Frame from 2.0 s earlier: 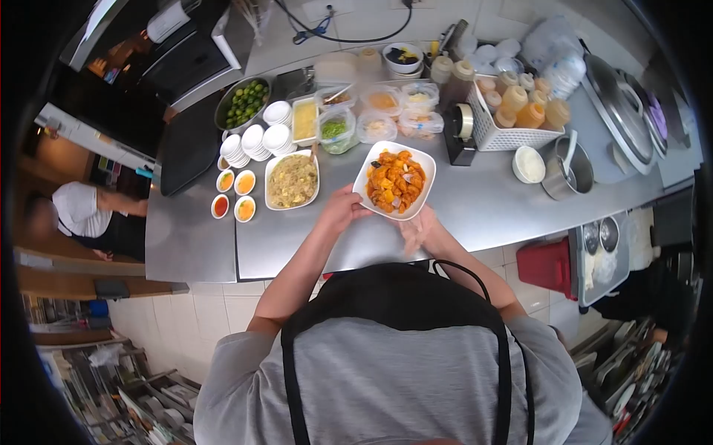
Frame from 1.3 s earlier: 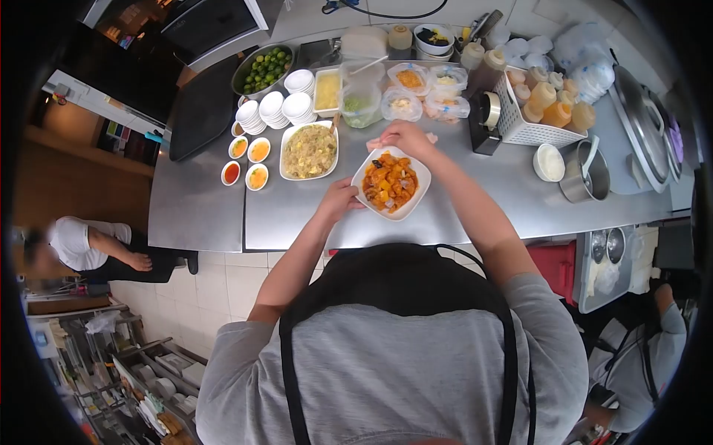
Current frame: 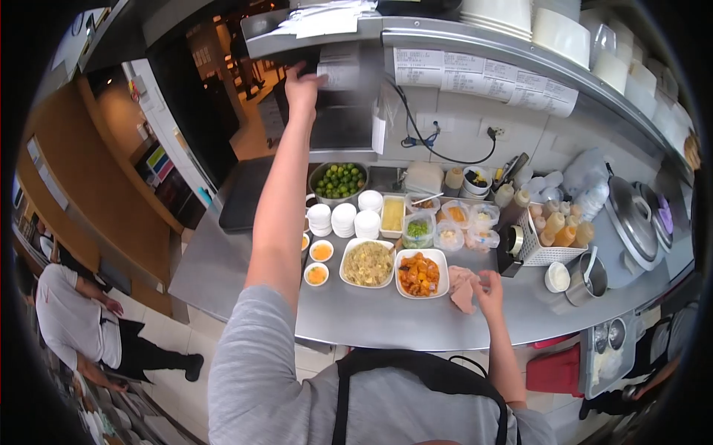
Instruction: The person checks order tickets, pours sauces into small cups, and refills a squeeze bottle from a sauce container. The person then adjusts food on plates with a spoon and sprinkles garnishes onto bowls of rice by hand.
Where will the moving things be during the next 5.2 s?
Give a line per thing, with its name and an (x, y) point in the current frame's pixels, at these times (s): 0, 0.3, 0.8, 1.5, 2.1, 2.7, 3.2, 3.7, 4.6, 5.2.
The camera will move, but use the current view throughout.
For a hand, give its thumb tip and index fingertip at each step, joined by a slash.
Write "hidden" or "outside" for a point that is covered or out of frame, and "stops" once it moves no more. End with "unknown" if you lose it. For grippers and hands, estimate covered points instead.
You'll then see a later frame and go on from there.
long paper order ticket: (338, 73) (399, 146) (494, 231) (567, 130) (578, 109) hidden hidden hidden hidden hidden
small paper order ticket: hidden hidden hidden (500, 252) (527, 234) (569, 307) hidden hidden hidden hidden
left hand: (324, 75)/(306, 63) (412, 188)/(404, 160) (468, 222)/(504, 237) (479, 227)/(485, 227) (511, 233)/(515, 232) (572, 309)/(574, 304) unknown
right hand: (474, 279)/(480, 274) (485, 263)/(490, 246) (514, 235)/(520, 199) (584, 142)/(584, 122) (556, 243)/(558, 224) (557, 389)/(564, 376) unknown

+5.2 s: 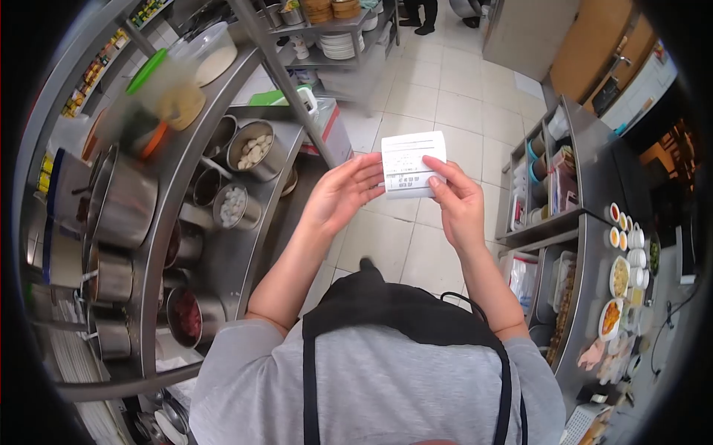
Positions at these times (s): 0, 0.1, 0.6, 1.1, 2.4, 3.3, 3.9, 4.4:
small paper order ticket: (413, 165) (407, 143) (424, 32) outside outside hidden hidden hidden
left hand: (354, 151)/(377, 152) (371, 120)/(390, 125) (414, 30)/(426, 36) outside outside outside (475, 21)/(471, 23) (529, 76)/(532, 82)
right hand: (430, 178)/(423, 158) (426, 150)/(419, 133) (440, 35)/(434, 25) outside outside outside (372, 9)/(371, 10) (469, 77)/(473, 78)

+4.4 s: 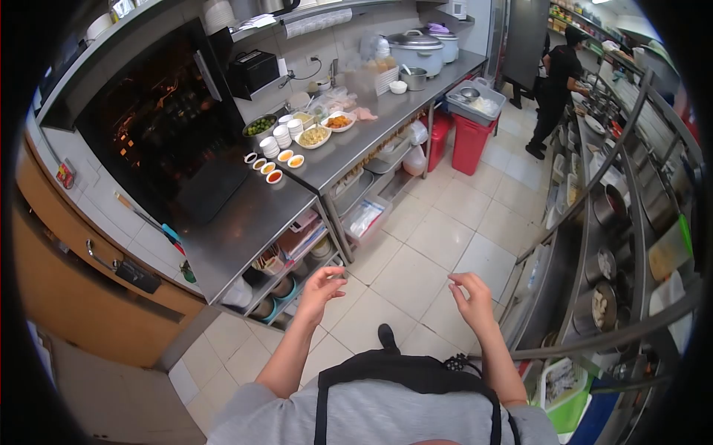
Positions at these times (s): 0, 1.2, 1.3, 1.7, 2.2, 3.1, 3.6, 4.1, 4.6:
small white sauce cup (dark sauce): hidden hidden hidden (266, 139) (310, 101) (340, 89) (345, 86) (348, 86) (307, 117)
squeeze bottle of dark sauce: hidden hidden hidden hidden hidden (361, 60) (355, 76) (360, 77) (357, 44)
left hand: (341, 276)/(343, 268) (282, 137)/(279, 140) (269, 141)/(265, 146) (256, 143)/(254, 147) (302, 111)/(299, 113) (334, 94)/(334, 97) (339, 89)/(338, 93) (341, 90)/(340, 94) (301, 131)/(299, 133)
right hand: (453, 283)/(453, 276) (399, 96)/(397, 93) (394, 92)/(393, 89) (398, 79)/(397, 77) (373, 57)/(369, 54) (359, 63)/(359, 53) (357, 73)/(347, 72) (362, 75)/(351, 72) (359, 47)/(357, 37)

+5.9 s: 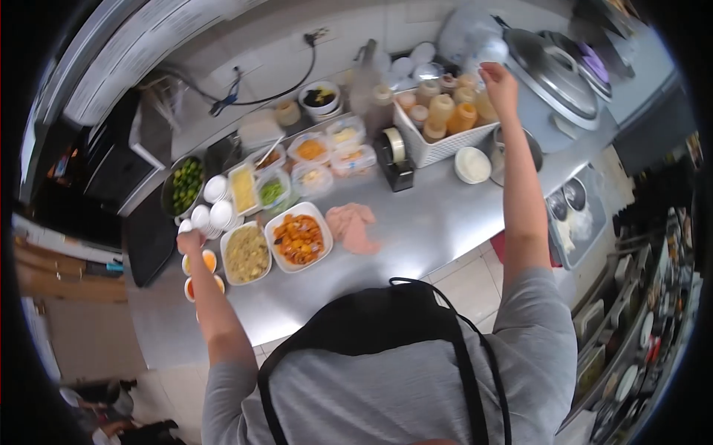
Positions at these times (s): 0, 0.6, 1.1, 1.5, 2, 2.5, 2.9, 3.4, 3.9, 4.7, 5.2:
small white sauce cup (brown sauce): (189, 228) (193, 230) (271, 223) (288, 222) (291, 233) (271, 252) (190, 321) (187, 309) stops
small white sauce cup (brown sauce): hidden hidden hidden hidden hidden hidden hidden hidden (165, 251) (276, 260) (294, 250)
squeeze bottle of light brown sauce: (486, 105) (487, 104) (535, 52) (363, 178) (341, 189) (308, 221) (330, 218) (335, 208) (342, 199) (327, 207) (362, 203)
left hand: (196, 231)/(195, 234) (188, 237)/(186, 236) (257, 233)/(260, 222) (265, 231)/(270, 224) (270, 243)/(273, 236) (249, 267)/(253, 257) (187, 329)/(187, 328) (169, 282)/(169, 290) (170, 245)/(169, 245) (268, 256)/(271, 249) (278, 247)/(283, 237)
right hand: (482, 67)/(483, 63) (480, 98)/(497, 84) (513, 48)/(570, 41) (374, 179)/(334, 164) (347, 189)/(302, 199) (332, 223)/(296, 198) (331, 232)/(324, 186) (335, 224)/(335, 174) (345, 215)/(345, 162) (324, 210)/(292, 213) (367, 200)/(328, 193)

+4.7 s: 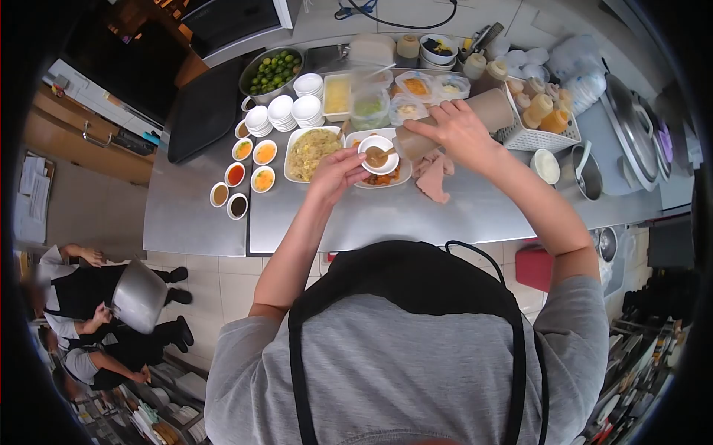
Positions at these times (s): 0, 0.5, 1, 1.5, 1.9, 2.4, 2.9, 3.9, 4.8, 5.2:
pink cloth: (433, 176) (433, 176) (433, 176) (433, 176) (433, 176) (433, 176) (433, 176) (433, 176) (429, 173) (444, 143)
small white sauce cup (brown sauce): (379, 155) (398, 151) (235, 181) (218, 226) stops
squeeze bottle of light brown sauce: (451, 126) (472, 137) (589, 96) (603, 117) (582, 121) (576, 122) stops
left hand: (362, 152)/(364, 150) (378, 147)/(382, 142) (225, 190)/(226, 185) (213, 229)/(213, 230) (205, 228)/(205, 230) (195, 189)/(194, 188) (203, 180)/(203, 181) (208, 176)/(208, 177) (229, 167)/(227, 165) (278, 155)/(276, 151)
right hand: (442, 130)/(413, 118) (481, 139)/(459, 114) (575, 84)/(603, 77) (596, 100)/(626, 115) (579, 112)/(604, 117) outside (577, 11)/(593, 13) (583, 3)/outside (436, 147)/(437, 148) (454, 137)/(454, 128)

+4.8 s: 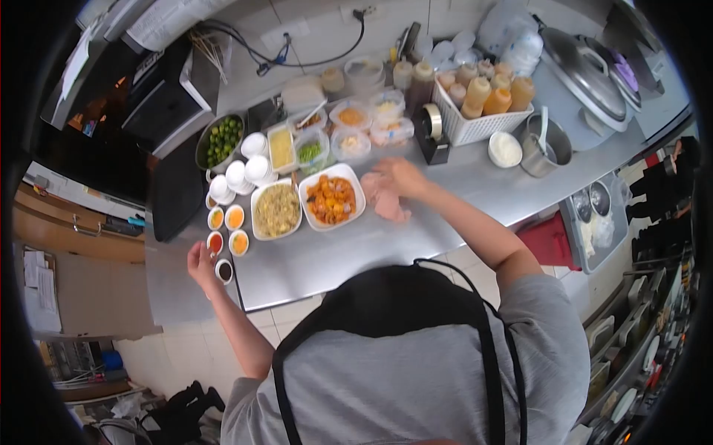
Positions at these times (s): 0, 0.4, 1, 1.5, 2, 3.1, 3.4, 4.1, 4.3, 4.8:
square white bowl of orange stir-fry: (332, 198) (332, 198) (332, 198) (335, 199) (340, 210) (348, 203) (331, 194) (349, 191) stops
pink cloth: (384, 197) (395, 161) (439, 236) (440, 193) (330, 254) (441, 211) (404, 223) (573, 173) (570, 172) (510, 233)
left hand: (202, 242)/(200, 240) (236, 224)/(234, 220) (294, 225)/(296, 224) (322, 222)/(324, 214) (315, 236)/(320, 223) (331, 226)/(334, 217) (315, 216)/(322, 214) (390, 216)/(378, 210) (450, 202)/(437, 191) (528, 167)/(514, 128)
right hand: (380, 172)/(382, 172) (400, 154)/(398, 144) (448, 244)/(437, 233) (433, 211)/(441, 186) (326, 254)/(315, 237) (438, 231)/(433, 223) (399, 245)/(397, 225) (573, 168)/(580, 163) (566, 167)/(576, 161) (530, 231)/(524, 225)

